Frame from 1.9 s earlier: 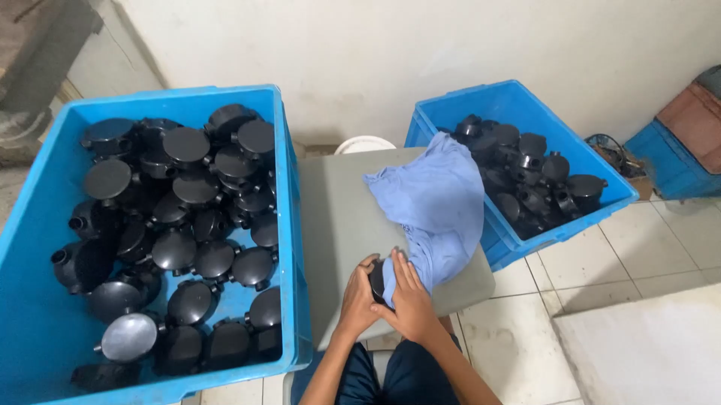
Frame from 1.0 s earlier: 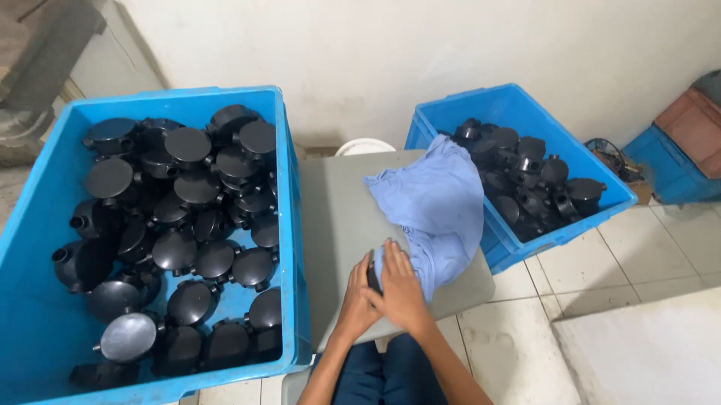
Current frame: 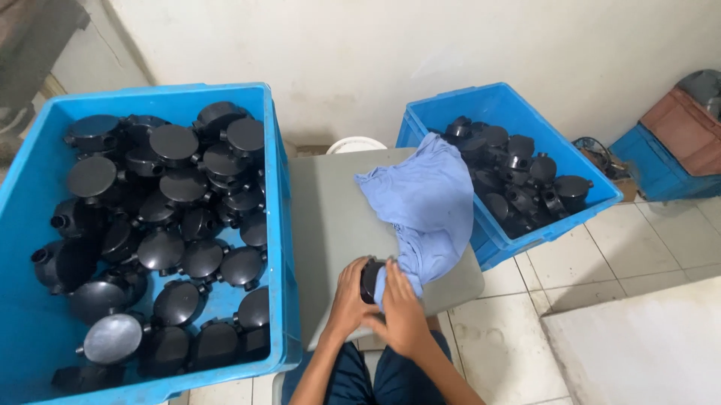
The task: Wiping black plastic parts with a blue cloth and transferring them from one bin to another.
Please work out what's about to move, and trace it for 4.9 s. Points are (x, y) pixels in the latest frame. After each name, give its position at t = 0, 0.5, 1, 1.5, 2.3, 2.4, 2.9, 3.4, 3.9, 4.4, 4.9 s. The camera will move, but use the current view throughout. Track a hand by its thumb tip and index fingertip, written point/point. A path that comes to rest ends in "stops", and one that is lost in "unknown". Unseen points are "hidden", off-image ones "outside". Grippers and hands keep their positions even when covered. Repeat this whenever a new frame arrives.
round black plastic part: (372, 281) (374, 278) (366, 282) (356, 275) (357, 276) (354, 274) (358, 271) (363, 278) (367, 273) (362, 283) (358, 278)
left hand: (384, 302)/(369, 259) (377, 291)/(365, 260) (369, 297)/(367, 257) (373, 290)/(339, 251) (356, 274)/(358, 255) (351, 274)/(350, 255) (347, 271)/(350, 253) (379, 290)/(359, 256) (386, 295)/(354, 264) (377, 290)/(352, 253) (375, 288)/(351, 255)
right hand: (358, 317)/(384, 268) (346, 330)/(367, 278) (354, 311)/(368, 266) (417, 289)/(419, 271) (366, 274)/(366, 253) (364, 284)/(367, 256) (360, 296)/(368, 264) (367, 283)/(378, 250) (393, 270)/(396, 261) (356, 280)/(353, 257) (356, 255)/(362, 245)

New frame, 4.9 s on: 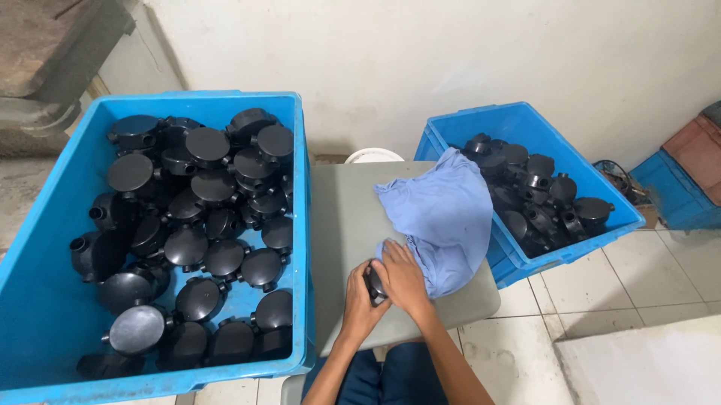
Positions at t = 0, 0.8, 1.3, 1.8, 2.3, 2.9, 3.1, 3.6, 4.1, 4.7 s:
round black plastic part: (376, 285) (383, 291) (384, 297) (383, 289) (384, 289) (389, 289) (380, 283) (388, 289) stops
left hand: (393, 296)/(371, 261) (407, 308)/(379, 265) (408, 311)/(381, 269) (392, 294)/(380, 260) (406, 310)/(375, 261) (402, 309)/(382, 265) (394, 295)/(373, 259) (403, 306)/(381, 262) (400, 303)/(383, 262) (398, 299)/(384, 262)
right hand: (375, 262)/(381, 252) (377, 263)/(392, 249) (369, 276)/(382, 246) (366, 300)/(382, 263) (375, 262)/(395, 249) (383, 276)/(405, 255) (369, 288)/(380, 259) (381, 280)/(411, 258) (376, 311)/(387, 269) (379, 318)/(382, 281)

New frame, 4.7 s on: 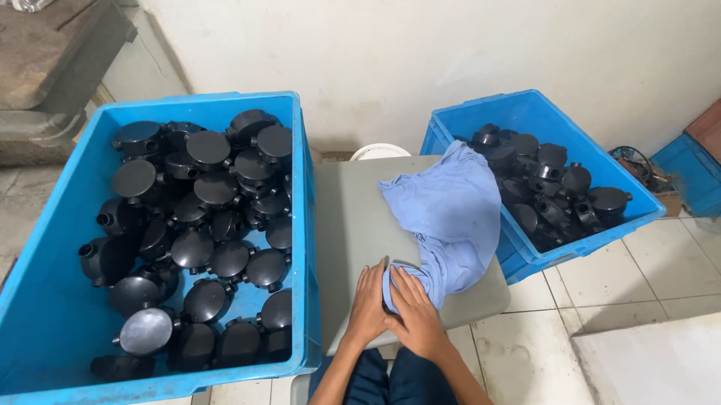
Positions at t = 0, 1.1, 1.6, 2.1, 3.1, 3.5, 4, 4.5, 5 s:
round black plastic part: (388, 292) (385, 291) (390, 291) (390, 286) (402, 292) stops
left hand: (401, 298)/(386, 261) (399, 304)/(385, 268) (406, 304)/(387, 266) (404, 298)/(383, 263) (402, 306)/(400, 273) (407, 306)/(392, 266) (406, 306)/(390, 268) (409, 311)/(392, 271) (410, 312)/(392, 271)
right hand: (382, 319)/(385, 280) (379, 318)/(388, 277) (385, 288)/(402, 261) (389, 302)/(406, 269) (386, 308)/(412, 265) (405, 290)/(406, 265) (402, 288)/(400, 267) (410, 276)/(399, 266) (406, 280)/(407, 268)

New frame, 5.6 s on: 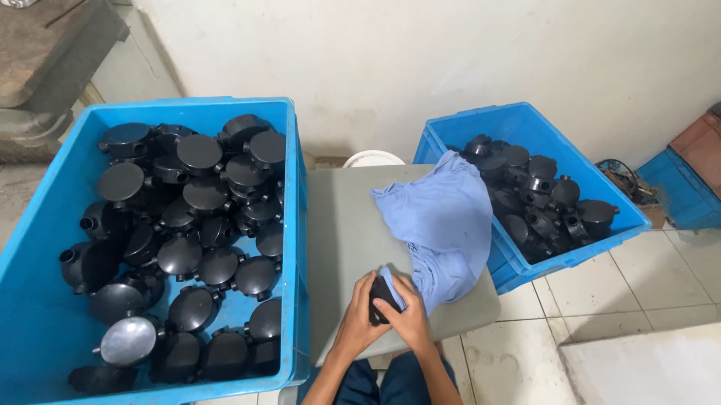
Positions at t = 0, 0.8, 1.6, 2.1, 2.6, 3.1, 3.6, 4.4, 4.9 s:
left hand: (397, 315)/(376, 273) (398, 315)/(375, 272) (389, 309)/(361, 267) (392, 311)/(367, 269) (395, 311)/(365, 269) (394, 310)/(366, 269) (387, 300)/(365, 267) (385, 298)/(363, 265) (394, 311)/(369, 268)
right hand: (376, 296)/(380, 272) (451, 281)/(436, 272) (375, 311)/(367, 294) (378, 309)/(378, 285) (374, 305)/(379, 281) (372, 301)/(376, 278) (375, 293)/(379, 269) (373, 307)/(376, 283) (381, 282)/(383, 267)

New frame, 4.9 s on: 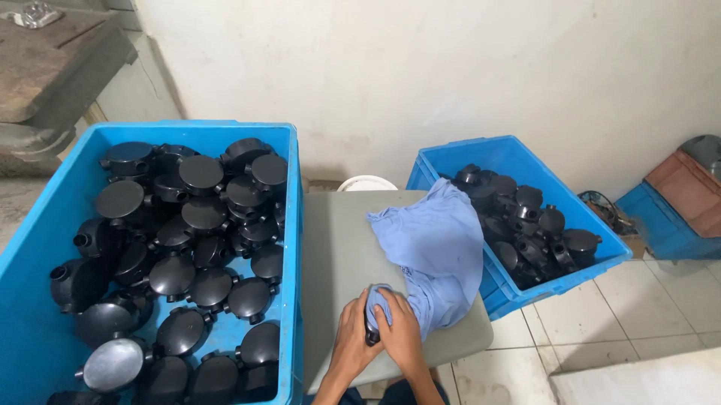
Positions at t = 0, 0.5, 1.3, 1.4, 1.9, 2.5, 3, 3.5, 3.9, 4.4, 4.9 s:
left hand: (390, 335)/(366, 291) (386, 336)/(373, 298) (390, 335)/(389, 307) (388, 337)/(383, 306) (382, 331)/(384, 311) (388, 335)/(380, 310) (386, 336)/(380, 312) (381, 335)/(384, 312) (391, 338)/(383, 317) (386, 328)/(378, 307) (381, 330)/(379, 315)
right hand: (378, 306)/(379, 290) (380, 327)/(385, 314) (389, 330)/(384, 315) (391, 330)/(385, 313) (378, 334)/(376, 312) (401, 318)/(396, 300) (379, 336)/(365, 317) (365, 340)/(368, 319) (417, 308)/(415, 327) (381, 331)/(374, 307) (381, 331)/(376, 311)

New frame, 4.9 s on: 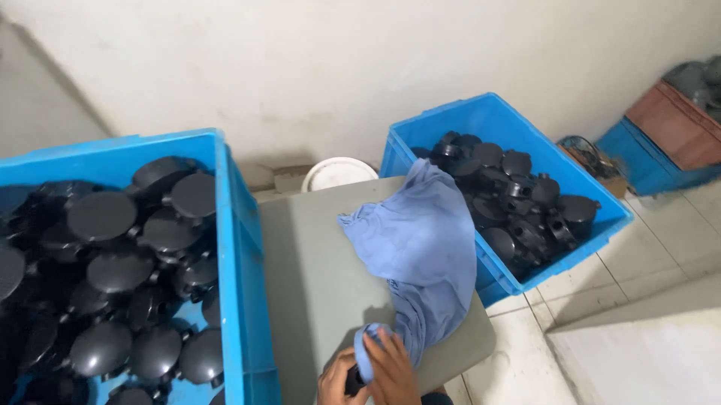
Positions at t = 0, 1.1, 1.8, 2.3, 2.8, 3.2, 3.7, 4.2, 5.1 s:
round black plastic part: (358, 376) (353, 387) (363, 375) (356, 388) (367, 398) (374, 392) (371, 388) (364, 389) (360, 384)
blue cloth: (419, 250) (430, 253) (427, 269) (427, 290) (428, 284) (425, 273) stops
left hand: (369, 373)/(365, 352) (371, 390)/(356, 361) (376, 384)/(362, 361) (378, 389)/(366, 357) (384, 400)/(381, 366) (388, 402)/(380, 368) (388, 397)/(375, 373) (377, 394)/(370, 362) (378, 388)/(367, 357)
right hand: (369, 377)/(361, 350) (386, 384)/(368, 353) (455, 355)/(450, 323) outside/(352, 374) (385, 400)/(375, 360) (403, 370)/(388, 350) (402, 363)/(387, 344) (386, 376)/(380, 337) (373, 389)/(374, 346)

